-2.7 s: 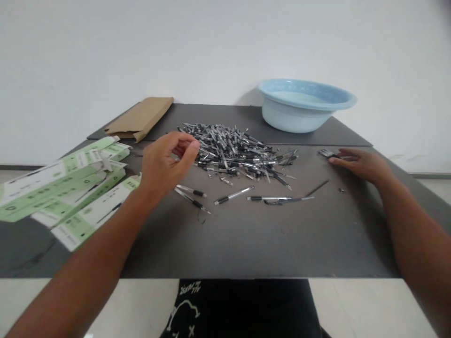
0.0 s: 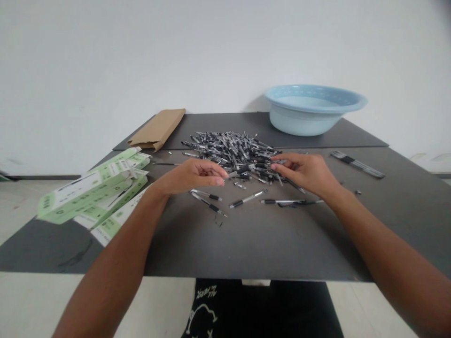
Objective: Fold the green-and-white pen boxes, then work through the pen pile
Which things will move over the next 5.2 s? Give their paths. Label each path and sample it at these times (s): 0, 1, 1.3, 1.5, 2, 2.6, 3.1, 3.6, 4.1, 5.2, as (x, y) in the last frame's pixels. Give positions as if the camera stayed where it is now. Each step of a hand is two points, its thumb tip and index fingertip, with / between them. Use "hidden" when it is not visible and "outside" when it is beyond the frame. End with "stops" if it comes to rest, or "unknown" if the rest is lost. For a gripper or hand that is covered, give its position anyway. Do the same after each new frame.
clear pen barrel with black grip: (231, 175) (154, 115) (141, 113) (150, 115) (155, 116) (210, 140) (239, 184) (246, 191) (248, 191) (231, 168)
thin black ink refill: hidden (190, 171) (190, 171) (189, 171) (191, 171) (250, 126) (354, 125) (354, 136) (345, 137) hidden
left hand: (224, 183)/(225, 180) (165, 130)/(169, 124) (149, 127)/(155, 123) (154, 128)/(158, 123) (159, 129)/(162, 124) (210, 152)/(209, 146) (243, 185)/(247, 184) (247, 193)/(251, 191) (249, 194)/(253, 193) (236, 183)/(238, 180)
right hand: (274, 167)/(272, 162) (222, 173)/(217, 170) (194, 172)/(192, 172) (194, 173)/(193, 173) (197, 172)/(196, 174) (247, 139)/(250, 138) (340, 130)/(338, 141) (331, 150)/(326, 149) (319, 154)/(320, 153) (286, 157)/(287, 159)

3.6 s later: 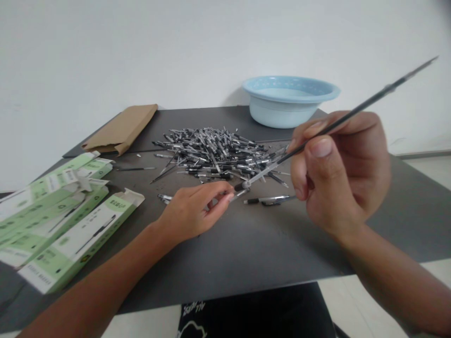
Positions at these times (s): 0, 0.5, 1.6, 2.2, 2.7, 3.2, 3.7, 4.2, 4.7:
clear pen barrel with black grip: (224, 195) (227, 195) (206, 170) (129, 136) (141, 136) (167, 154) (194, 173) (216, 197) (215, 200)
thin black ink refill: (340, 122) (328, 124) hidden (105, 109) (124, 102) hidden hidden hidden hidden
silver cone pen tip: hidden hidden hidden (217, 187) (216, 187) (214, 188) (222, 178) (245, 175) (256, 180)
left hand: (226, 197)/(230, 195) (228, 198)/(232, 197) (213, 187)/(214, 183) (140, 144)/(147, 145) (150, 145)/(154, 149) unknown
right hand: (312, 142)/(305, 141) (299, 148)/(299, 147) (266, 153)/(267, 155) (226, 188)/(221, 185) (219, 187)/(218, 188) (216, 186)/(216, 188) (220, 180)/(225, 179) (249, 183)/(244, 171) (254, 192)/(252, 150)

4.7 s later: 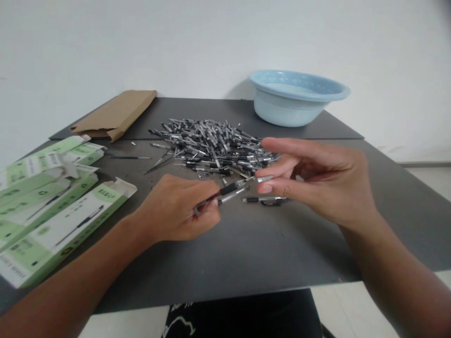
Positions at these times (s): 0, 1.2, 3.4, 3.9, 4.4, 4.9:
clear pen barrel with black grip: (214, 196) (217, 200) (238, 216) (240, 218) (240, 219) (239, 216)
silver cone pen tip: (265, 178) (258, 174) (237, 188) (236, 186) (239, 190) (239, 183)
left hand: (211, 201)/(204, 210) (212, 206)/(209, 216) (248, 226)/(250, 244) (255, 226)/(251, 253) (253, 226)/(251, 251) (254, 224)/(247, 247)
right hand: (260, 192)/(263, 143) (256, 182)/(273, 160) (236, 199)/(215, 199) (243, 190)/(205, 193) (238, 208)/(226, 199) (236, 191)/(227, 187)

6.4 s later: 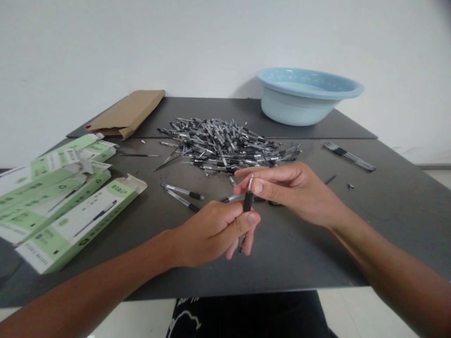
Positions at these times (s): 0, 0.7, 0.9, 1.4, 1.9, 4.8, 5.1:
clear pen barrel with black grip: (247, 211) (246, 210) (234, 192) (159, 131) (217, 185) (199, 163) (212, 185)
silver cone pen tip: (251, 182) (252, 184) (239, 162) (153, 95) (233, 168) (214, 147) (235, 177)
clear pen cap: hidden hidden hidden hidden hidden (229, 165) (257, 166)
left hand: (261, 215)/(248, 245) (260, 216)/(247, 247) (248, 196)/(235, 226) (154, 122)/(180, 149) (221, 191)/(226, 190) (197, 163)/(199, 175) (214, 184)/(209, 196)
right hand: (248, 189)/(238, 186) (250, 194)/(243, 182) (265, 161)/(248, 148) (227, 185)/(224, 179) (220, 178)/(215, 176) (230, 164)/(228, 167) (258, 169)/(254, 165)

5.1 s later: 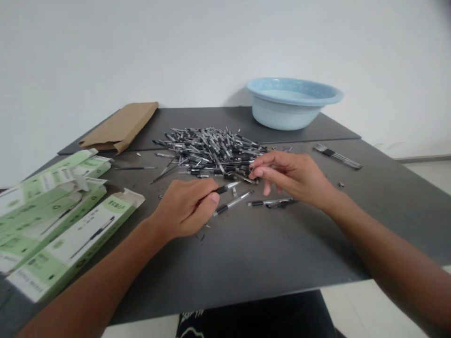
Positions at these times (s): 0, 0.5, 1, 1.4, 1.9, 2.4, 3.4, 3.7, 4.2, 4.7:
clear pen barrel with black grip: (211, 194) (217, 203) (221, 203) (223, 204) (224, 205) (234, 205) (237, 201) (242, 206) (304, 137) (338, 156)
silver cone pen tip: (233, 185) (238, 196) (242, 197) (244, 198) (245, 199) hidden hidden hidden hidden hidden
clear pen cap: (253, 173) (262, 190) (265, 193) (264, 194) (266, 195) (260, 198) (258, 198) (265, 198) (329, 108) (320, 147)
left hand: (213, 194)/(209, 205) (217, 204)/(219, 209) (221, 204)/(221, 209) (223, 205)/(224, 207) (224, 207)/(226, 208) (234, 209)/(237, 201) (238, 209)/(239, 201) (240, 215)/(238, 217) (235, 210)/(244, 202) (239, 214)/(240, 210)
right hand: (254, 176)/(250, 172) (259, 204)/(254, 193) (260, 205)/(254, 196) (259, 206)/(254, 199) (263, 208)/(257, 202) (260, 210)/(255, 197) (258, 203)/(252, 196) (253, 235)/(245, 179) (314, 131)/(298, 131) (326, 155)/(328, 153)

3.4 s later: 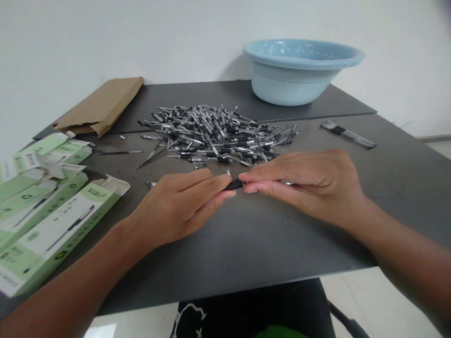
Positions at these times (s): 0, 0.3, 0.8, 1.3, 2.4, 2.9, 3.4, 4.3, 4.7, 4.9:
clear pen barrel with black grip: (227, 188) (230, 194) (315, 102) (348, 134) (341, 132) (343, 136) hidden hidden hidden hidden
clear pen cap: (252, 183) (260, 184) (359, 49) (328, 125) (328, 126) (326, 128) hidden hidden hidden hidden
left hand: (228, 197)/(230, 187) (229, 204)/(228, 205) (224, 198)/(237, 189) (231, 201)/(232, 196) (227, 195)/(229, 195) (213, 176)/(216, 182) (139, 142)/(140, 145) (162, 158)/(164, 154) (163, 151)/(166, 147) (163, 150)/(166, 146)
right hand: (251, 190)/(244, 181) (243, 229)/(230, 159) (331, 89)/(308, 94) (333, 133)/(335, 131) (334, 137)/(337, 132) (338, 128)/(342, 127) (299, 120)/(298, 121) (257, 155)/(255, 152) (201, 140)/(213, 139) (204, 143)/(216, 141)

